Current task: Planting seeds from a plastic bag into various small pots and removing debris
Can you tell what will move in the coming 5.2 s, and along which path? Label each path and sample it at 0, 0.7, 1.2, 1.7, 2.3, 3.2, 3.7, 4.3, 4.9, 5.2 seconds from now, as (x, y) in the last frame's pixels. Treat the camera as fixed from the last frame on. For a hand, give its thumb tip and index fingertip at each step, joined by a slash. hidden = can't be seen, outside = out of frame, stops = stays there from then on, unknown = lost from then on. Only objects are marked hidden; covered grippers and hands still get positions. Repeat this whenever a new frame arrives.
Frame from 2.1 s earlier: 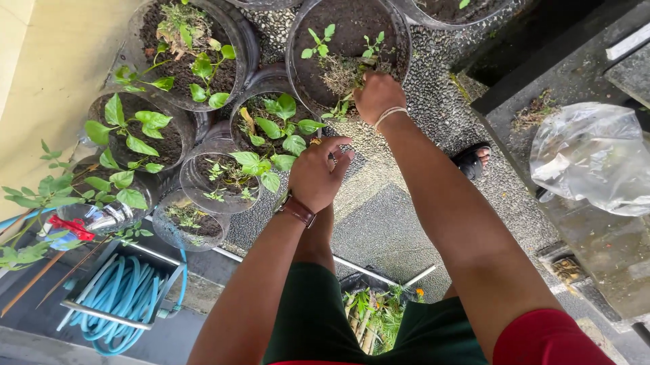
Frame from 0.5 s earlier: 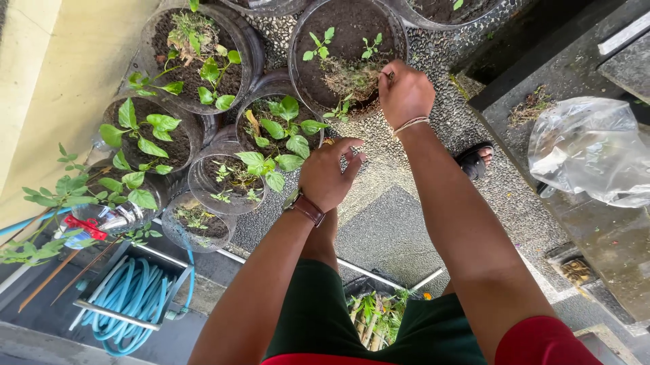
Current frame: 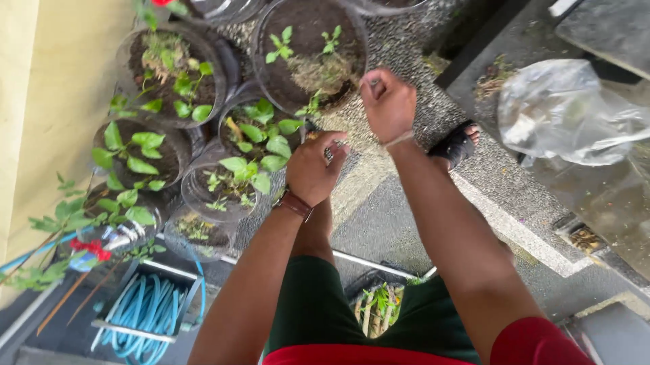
left hand: (347, 149)/(348, 137) (399, 162)/(400, 150) (401, 149)/(400, 139) (393, 127)/(396, 116) (400, 122)/(403, 111) (408, 131)/(411, 117) (441, 155)/(447, 139) (468, 189)/(469, 170) (504, 183)/(507, 168) (516, 182)/(515, 166)
right hand: (364, 84)/(365, 83) (514, 95)/(517, 91) (403, 115)/(404, 106) (389, 67)/(398, 62) (409, 50)/(408, 54) (392, 93)/(390, 93) (485, 105)/(485, 107) (521, 127)/(530, 112) (533, 155)/(554, 142) (545, 169)/(567, 158)

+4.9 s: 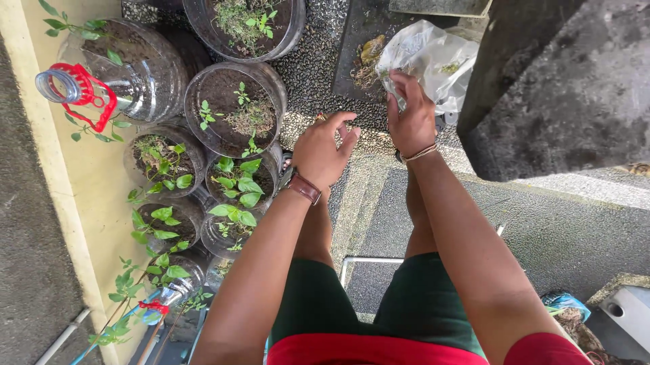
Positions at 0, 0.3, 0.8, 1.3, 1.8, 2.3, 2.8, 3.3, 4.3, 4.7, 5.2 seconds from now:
small green seed sprig: hidden hidden (416, 133) (465, 168) (541, 271) outside outside outside outside outside outside
left hand: (356, 131)/(356, 119) (365, 126)/(362, 114) (423, 141)/(414, 126) (457, 176)/(459, 158) (517, 283)/(535, 250) outside outside outside outside outside outside
right hand: (394, 96)/(394, 80) (395, 104)/(397, 88) (430, 149)/(439, 141) (480, 196)/(490, 180) (558, 307)/(591, 295) outside outside outside outside outside outside

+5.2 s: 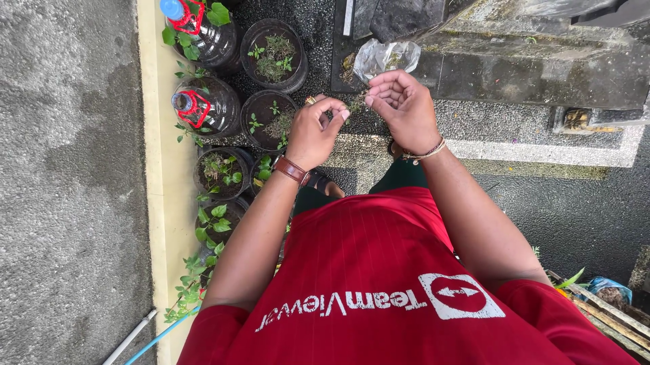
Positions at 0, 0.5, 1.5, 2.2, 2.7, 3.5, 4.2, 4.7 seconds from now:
small green seed sprig: (357, 102) (363, 114) (342, 118) (380, 88) (401, 77) (419, 78) (401, 80) (389, 108)
left hand: (343, 114)/(345, 113) (348, 124)/(350, 123) (335, 122)/(335, 125) (379, 92)/(380, 99) (396, 83)/(399, 82) (414, 86)/(417, 85) (396, 87)/(396, 88) (388, 111)/(386, 113)
right hand: (366, 99)/(371, 82) (385, 109)/(391, 93) (417, 83)/(423, 73) (396, 57)/(388, 54) (414, 67)/(409, 64) (422, 86)/(423, 81) (421, 55)/(422, 53) (383, 52)/(386, 51)

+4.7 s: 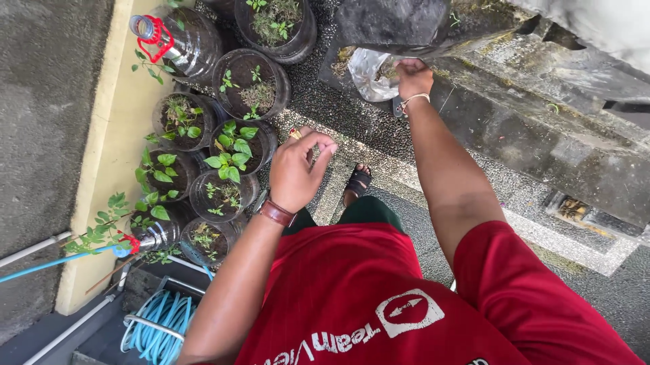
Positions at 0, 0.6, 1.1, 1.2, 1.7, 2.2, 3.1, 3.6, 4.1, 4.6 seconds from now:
small green seed sprig: (337, 143) (373, 116) (386, 116) (386, 116) (377, 113) (340, 138) (379, 118) (392, 133) hidden hidden
left hand: (334, 147)/(332, 147) (365, 122)/(367, 123) (383, 117)/(387, 114) (383, 117)/(387, 115) (370, 120)/(370, 120) (337, 142)/(335, 142) (378, 124)/(380, 125) (383, 129)/(386, 129) (372, 131)/(373, 124) (347, 139)/(346, 139)
right hand: (395, 63)/(398, 63) (388, 114)/(379, 110) (380, 124)/(382, 111) (381, 122)/(382, 113) (390, 109)/(392, 103) (392, 76)/(396, 65) (383, 122)/(378, 114) (393, 111)/(378, 115) (410, 88)/(392, 91) (400, 68)/(386, 61)

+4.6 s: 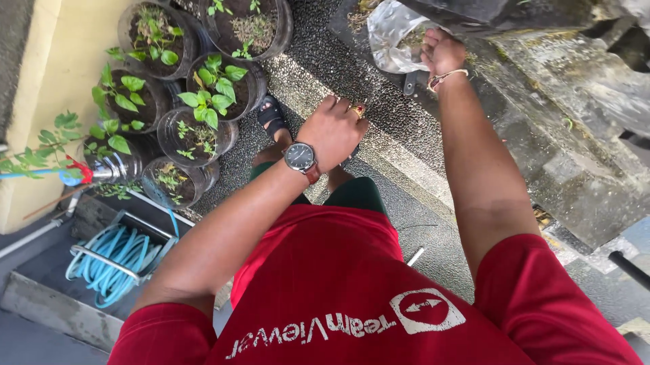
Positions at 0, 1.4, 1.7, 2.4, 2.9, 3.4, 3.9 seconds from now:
withered yellow leaf: (368, 4) outside outside hidden hidden hidden hidden
left hand: (357, 129)/(356, 128) (295, 77)/(294, 71) (297, 74)/(296, 68) (326, 91)/(328, 80) (347, 95)/(349, 83) (323, 91)/(325, 79) (305, 85)/(302, 74)
right hand: (440, 46)/(426, 32) (355, 33)/(354, 12) (348, 17)/outside (380, 71)/(392, 49) (413, 69)/(419, 53) (338, 60)/(347, 34) (347, 31)/(351, 9)

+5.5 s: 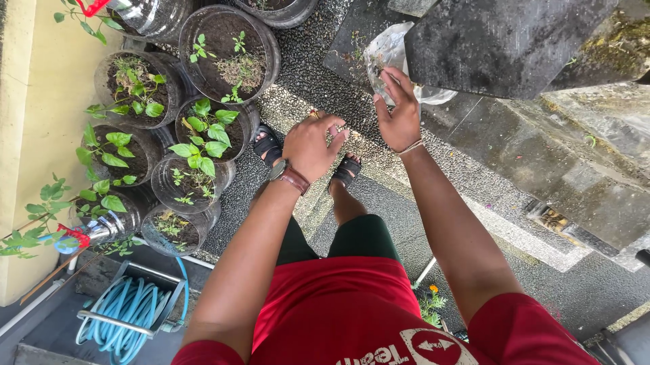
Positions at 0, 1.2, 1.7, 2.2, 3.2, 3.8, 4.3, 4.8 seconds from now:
clear plastic bag: (394, 61) (394, 61) (394, 61) (394, 61) (395, 79) (438, 92) (466, 113) (489, 130)
clump of dried brown plant stems: (384, 85) (419, 126) (421, 134) (383, 127) (325, 160) (355, 164) (371, 164) (367, 164)
left hand: (344, 135)/(343, 124) (442, 159)/(429, 137) (451, 172)/(439, 150) (413, 171)/(406, 155) (367, 196)/(359, 181) (404, 202)/(400, 187) (429, 210)/(425, 194) (421, 209)/(420, 194)
right hand: (377, 93)/(383, 71) (442, 208)/(452, 190) (459, 230)/(458, 215) (462, 176)/(465, 163) (404, 101)/(427, 100) (454, 126)/(454, 129) (472, 144)/(493, 146) (460, 147)/(463, 132)

